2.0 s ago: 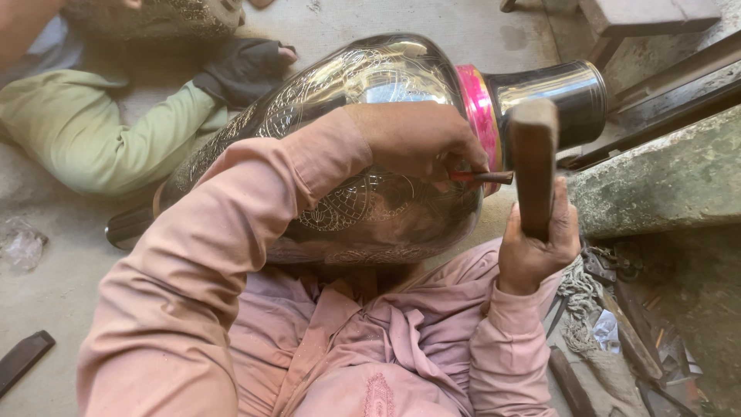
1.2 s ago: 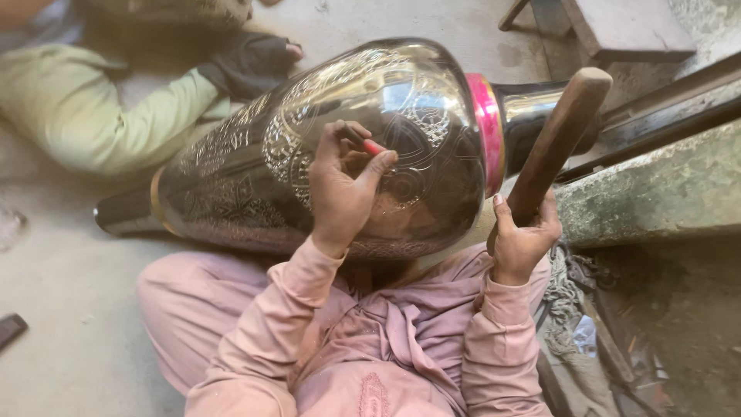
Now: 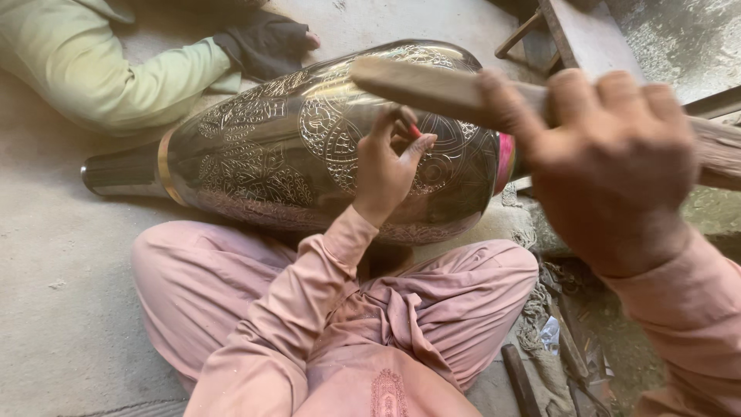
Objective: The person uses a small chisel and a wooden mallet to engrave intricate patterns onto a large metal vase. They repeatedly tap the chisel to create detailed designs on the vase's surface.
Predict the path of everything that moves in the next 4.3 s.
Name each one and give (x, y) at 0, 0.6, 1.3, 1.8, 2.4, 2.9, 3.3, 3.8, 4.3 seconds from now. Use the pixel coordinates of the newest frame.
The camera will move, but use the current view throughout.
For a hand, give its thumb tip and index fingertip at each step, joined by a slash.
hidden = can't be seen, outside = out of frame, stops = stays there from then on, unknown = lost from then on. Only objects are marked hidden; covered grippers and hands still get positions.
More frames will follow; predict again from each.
small chisel with red grip: (411, 127) (439, 106) (406, 132) (459, 109) (425, 120) (418, 129) (413, 136) (469, 112) (414, 130)
flat wooden mallet stick: (544, 116) (566, 94) (533, 118) (574, 128) (545, 175) (529, 139) (542, 139) (576, 124) (547, 121)
left hand: (432, 132)/(417, 121) (447, 132)/(446, 101) (426, 138)/(409, 125) (453, 137)/(463, 119) (445, 134)/(434, 107) (424, 147)/(402, 126) (432, 138)/(416, 115) (462, 139)/(474, 100) (437, 139)/(419, 114)
right hand: (516, 106)/(517, 76) (597, 109)/(571, 75) (521, 120)/(501, 91) (627, 165)/(612, 111) (560, 196)/(566, 158) (537, 143)/(514, 112) (542, 142)/(520, 104) (614, 144)/(606, 99) (566, 134)/(531, 96)

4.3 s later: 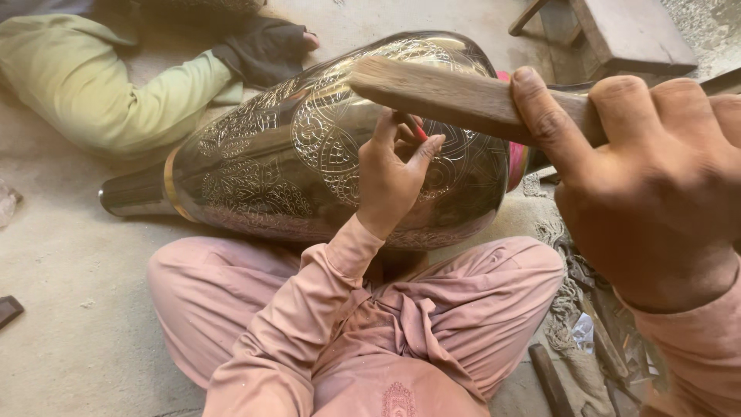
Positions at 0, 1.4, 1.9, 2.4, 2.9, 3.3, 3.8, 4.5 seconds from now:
small chisel with red grip: (416, 129) (525, 149) (376, 228) (377, 238) (375, 248) (376, 250) (375, 253) (373, 245)
flat wooden mallet stick: (556, 114) (575, 196) (537, 197) (532, 197) (535, 206) (536, 206) (539, 207) (532, 204)
left hand: (442, 136)/(420, 111) (497, 158)/(541, 148) (394, 233)/(387, 220) (396, 239)/(385, 233) (397, 247)/(384, 240) (397, 250)/(384, 243) (398, 252)/(384, 246) (394, 247)/(383, 240)
right hand: (579, 127)/(535, 87) (565, 241)/(597, 203) (517, 240)/(556, 213) (514, 242)/(552, 218) (524, 241)/(556, 227) (516, 237)/(556, 228) (516, 240)/(557, 232) (520, 239)/(553, 224)

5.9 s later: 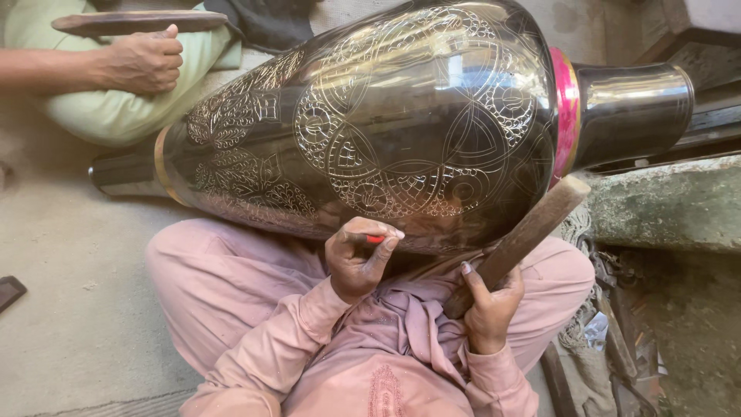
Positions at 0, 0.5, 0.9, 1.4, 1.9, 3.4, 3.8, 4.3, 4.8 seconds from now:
small chisel with red grip: (369, 239) (361, 249) (377, 231) (432, 155) hidden (456, 139) (452, 146) (507, 122) (537, 187)
flat wooden mallet stick: (519, 243) (514, 248) (510, 248) (618, 197) (559, 188) (608, 143) (588, 146) (653, 145) (632, 239)
left hand: (394, 238)/(380, 229) (386, 247)/(373, 238) (401, 231)/(389, 221) (460, 163)/(434, 145) (447, 166)/(434, 152) (478, 157)/(459, 131) (473, 156)/(453, 130) (503, 153)/(524, 103) (494, 188)/(545, 186)
right hand: (466, 267)/(487, 254) (457, 269)/(479, 258) (452, 268)/(473, 256) (584, 245)/(633, 210) (619, 207)/(568, 163) (710, 199)/(690, 125) (686, 182)/(651, 133) (709, 207)/(740, 153) (595, 265)/(641, 244)

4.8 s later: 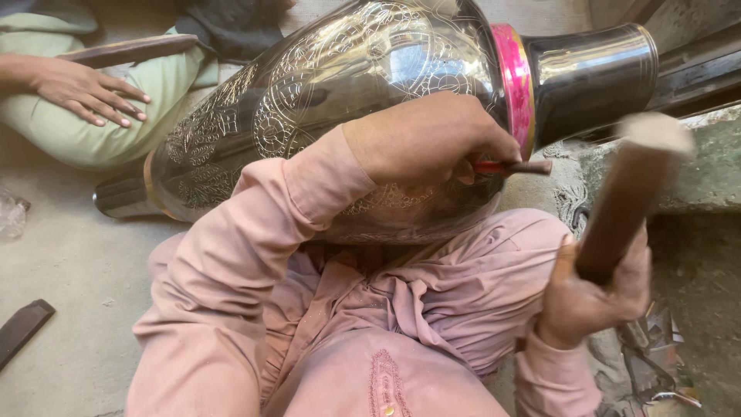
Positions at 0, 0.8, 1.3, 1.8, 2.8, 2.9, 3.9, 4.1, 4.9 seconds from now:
small chisel with red grip: (507, 168) (406, 142) (400, 259) (402, 255) stops
flat wooden mallet stick: (619, 208) (552, 182) (548, 199) (539, 207) (535, 206) stops
left hand: (466, 173)/(514, 166) (432, 154)/(410, 129) (422, 256)/(413, 248) (419, 253)/(412, 244) stops
right hand: (587, 239)/(627, 213) (515, 224)/(568, 188) (479, 228)/(522, 195) (475, 226)/(517, 203) (476, 224)/(515, 202) (477, 224)/(516, 202) (480, 224)/(515, 205) stops

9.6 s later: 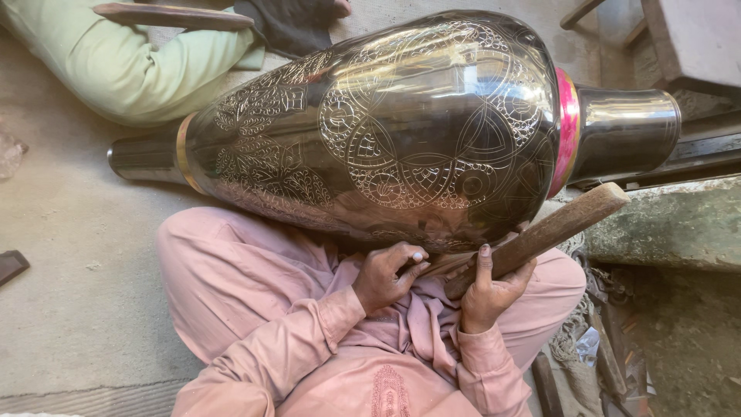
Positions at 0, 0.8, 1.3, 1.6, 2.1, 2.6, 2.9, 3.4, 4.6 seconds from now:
small chisel with red grip: (411, 262) (414, 264) (392, 255) (334, 275) (427, 275) stops
left hand: (426, 265)/(421, 254) (428, 268)/(423, 258) (411, 257)/(400, 249) (349, 273)/(351, 257) (426, 281)/(431, 269) (423, 284)/(428, 272) (424, 280)/(432, 265) stops

